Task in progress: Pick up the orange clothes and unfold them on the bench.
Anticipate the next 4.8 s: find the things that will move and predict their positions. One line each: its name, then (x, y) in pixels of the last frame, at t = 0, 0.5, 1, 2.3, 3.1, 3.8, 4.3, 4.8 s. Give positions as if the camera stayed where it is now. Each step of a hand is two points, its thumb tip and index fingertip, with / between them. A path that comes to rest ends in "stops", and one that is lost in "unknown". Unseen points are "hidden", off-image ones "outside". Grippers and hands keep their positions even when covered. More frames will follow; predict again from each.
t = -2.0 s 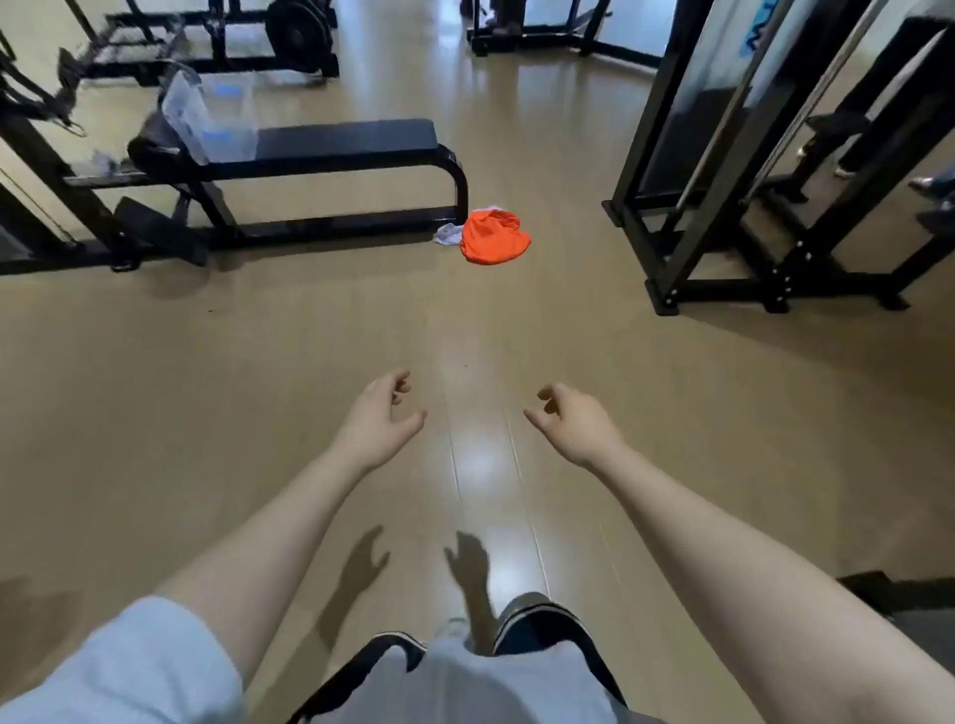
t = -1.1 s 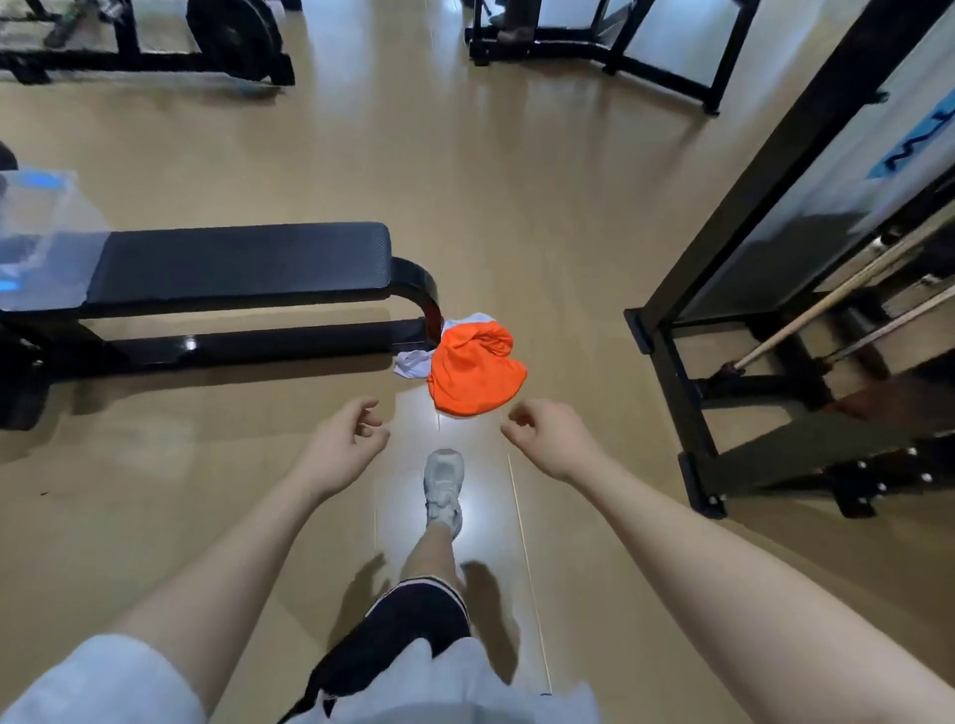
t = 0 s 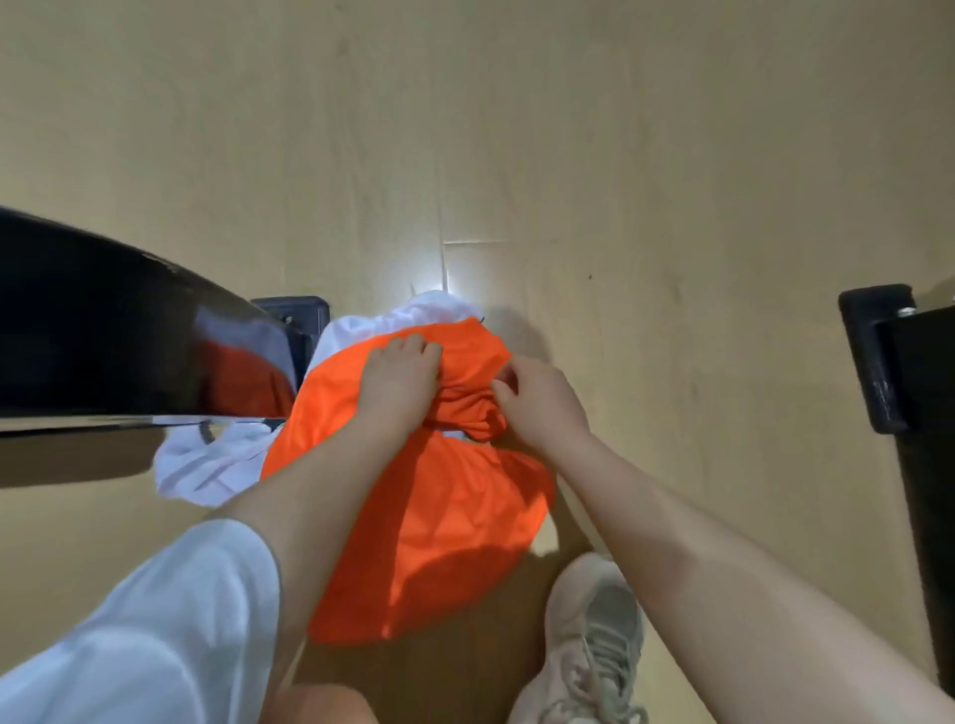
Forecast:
orange tank top: (425, 470) (392, 516) hidden hidden hidden hidden hidden hidden
right hand: (499, 381)/(500, 385) (589, 365)/(580, 284) unknown

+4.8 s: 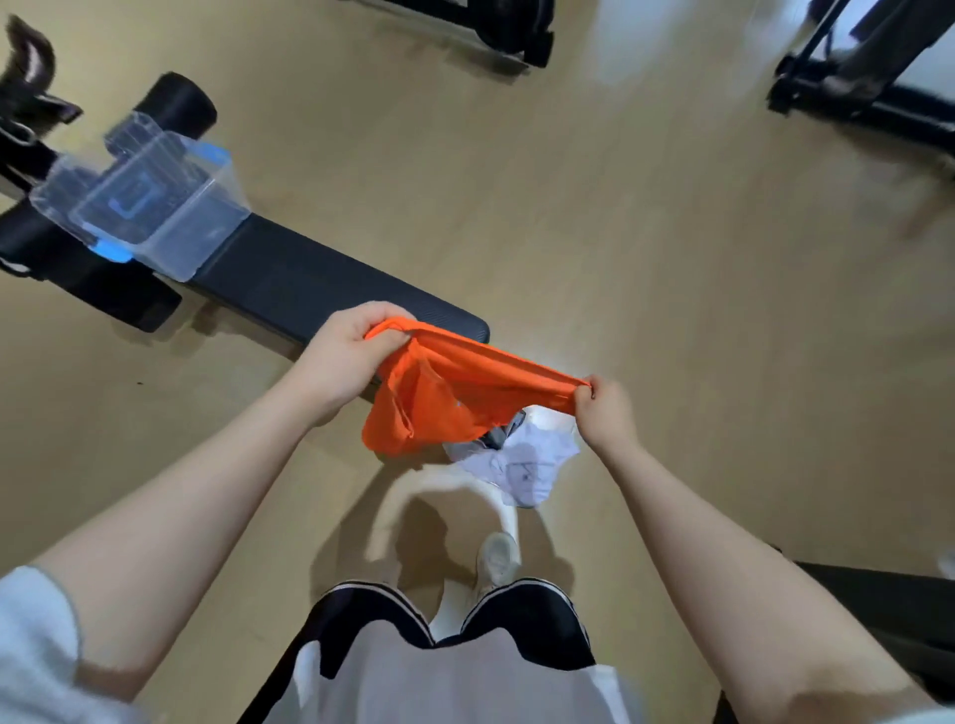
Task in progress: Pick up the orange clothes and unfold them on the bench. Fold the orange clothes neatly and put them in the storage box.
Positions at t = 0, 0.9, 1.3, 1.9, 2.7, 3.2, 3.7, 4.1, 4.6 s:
orange tank top: (455, 388) (473, 361) (405, 329) (371, 330) (354, 331) (379, 329) stops
left hand: (409, 330)/(423, 335) (357, 300)/(363, 313) (251, 268)/(253, 273) (183, 276)/(186, 284) (324, 350)/(323, 321) (322, 396)/(327, 378) (333, 386)/(339, 383) (316, 379)/(318, 381) (321, 360)/(331, 362)
right hand: (585, 385)/(574, 402) (519, 206)/(516, 207) (378, 192)/(370, 190) (281, 195)/(276, 197) (354, 361)/(374, 347) (395, 429)/(389, 429) (376, 408)/(376, 406) (366, 408)/(365, 403) (373, 390)/(366, 386)

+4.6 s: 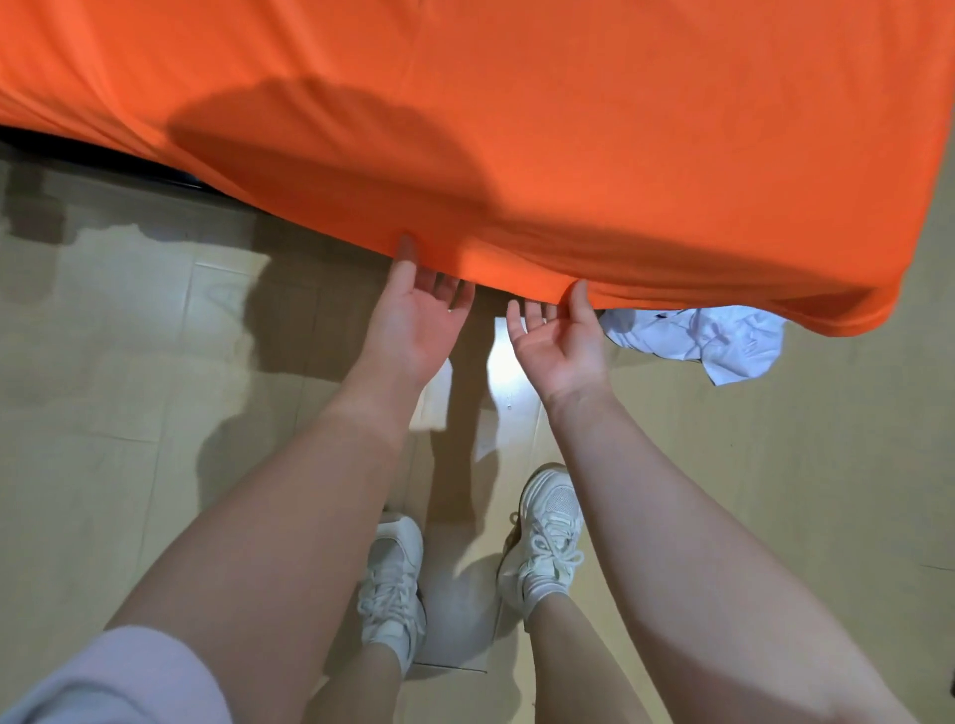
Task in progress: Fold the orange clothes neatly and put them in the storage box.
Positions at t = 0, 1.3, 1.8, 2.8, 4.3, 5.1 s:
orange tank top: (463, 127) (447, 34) (460, 41) (468, 50) (421, 51) (405, 60)
left hand: (413, 232)/(438, 230) (704, 113)/(696, 92) (682, 190)/(656, 136) outside/(7, 80) (192, 51)/(220, 101) outside
right hand: (567, 274)/(548, 266) (871, 128)/(879, 135) outside/(946, 152) (348, 57)/(334, 27) (597, 141)/(587, 130) outside

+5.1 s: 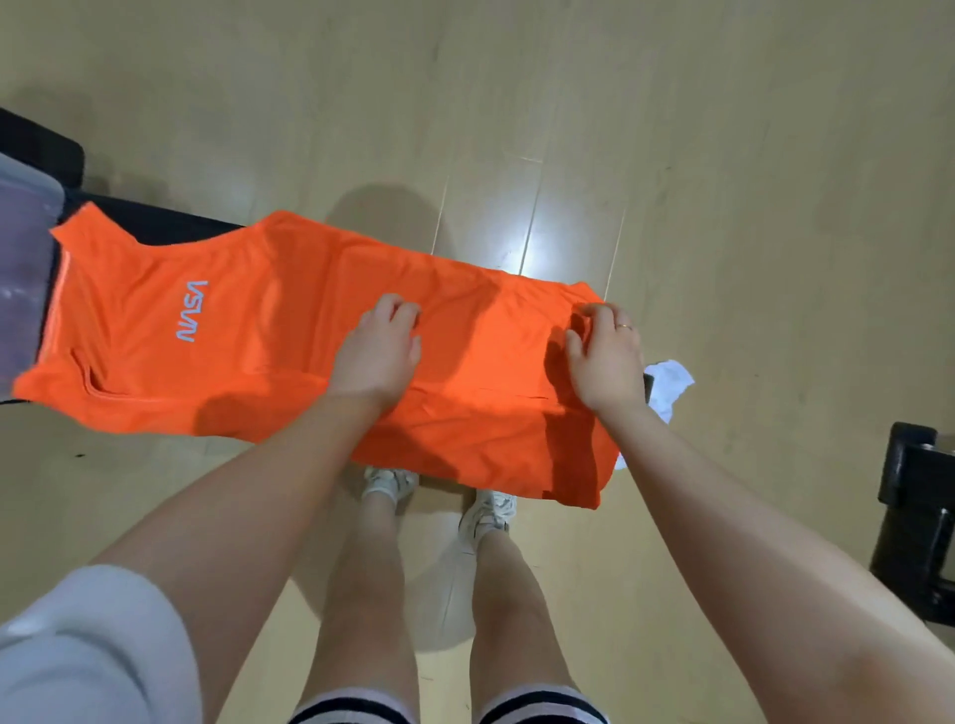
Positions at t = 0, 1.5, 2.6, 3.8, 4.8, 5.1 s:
orange tank top: (336, 351) (355, 334) (314, 313) (330, 324) (343, 334) (325, 332)
left hand: (415, 335)/(415, 308) (355, 313)/(358, 302) (143, 193)/(164, 205) (435, 420)/(449, 377) (453, 449)/(418, 369) (384, 426)/(323, 371)
right hand: (570, 332)/(582, 315) (614, 371)/(610, 362) (275, 249)/(285, 244) (569, 401)/(590, 375) (471, 470)/(464, 412) (516, 475)/(524, 431)

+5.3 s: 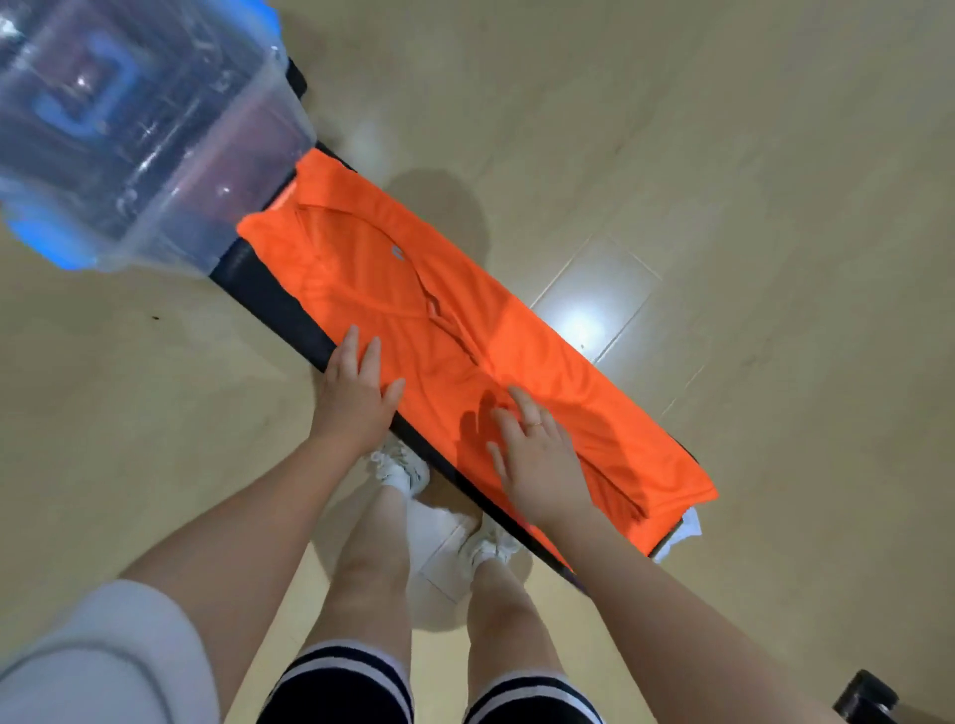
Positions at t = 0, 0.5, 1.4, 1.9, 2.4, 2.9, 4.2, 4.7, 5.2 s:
orange tank top: (463, 358) (404, 340) (342, 292) (440, 370) (483, 400) (499, 408) (526, 429) (477, 381) (455, 359)
left hand: (398, 374)/(370, 333) (268, 240)/(265, 247) (187, 175)/(181, 178) (356, 328)/(359, 331) (452, 414)/(438, 417) (483, 456)/(476, 453) (580, 571)/(575, 573) (466, 455)/(467, 461) (390, 365)/(373, 364)
right hand: (496, 445)/(501, 428) (342, 188)/(344, 184) (295, 108)/(290, 105) (466, 263)/(433, 253) (527, 352)/(534, 339) (512, 464)/(506, 414) (700, 477)/(709, 483) (580, 363)/(574, 365) (479, 288)/(481, 284)

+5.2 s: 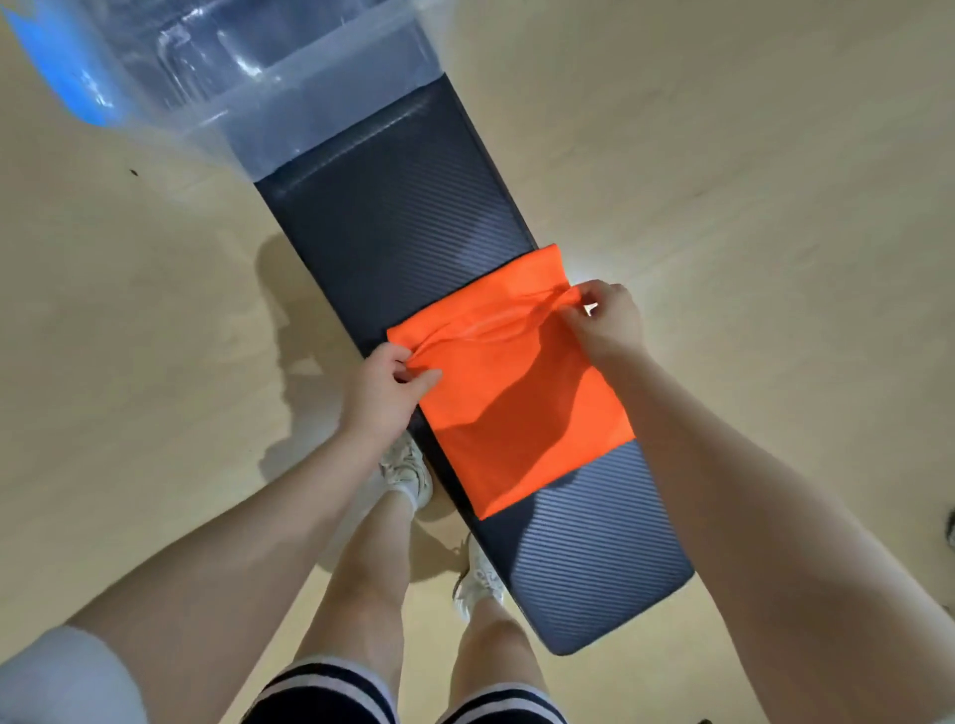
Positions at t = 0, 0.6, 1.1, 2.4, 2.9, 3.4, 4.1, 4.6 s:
orange tank top: (510, 381) (500, 368) (503, 375) (531, 427) (517, 390) (512, 382) (509, 370) (509, 365)
left hand: (440, 365)/(416, 354) (395, 333)/(395, 312) (461, 439)/(404, 375) (458, 450)/(461, 447) (497, 450)/(495, 409) (464, 378)/(450, 338) (435, 331)/(424, 322) (489, 398)/(471, 349)
right hand: (562, 312)/(560, 305) (565, 278)/(569, 264) (578, 400)/(605, 354) (605, 409)/(607, 410) (538, 429)/(535, 382) (561, 367)/(568, 327) (570, 313)/(570, 317) (516, 401)/(516, 356)

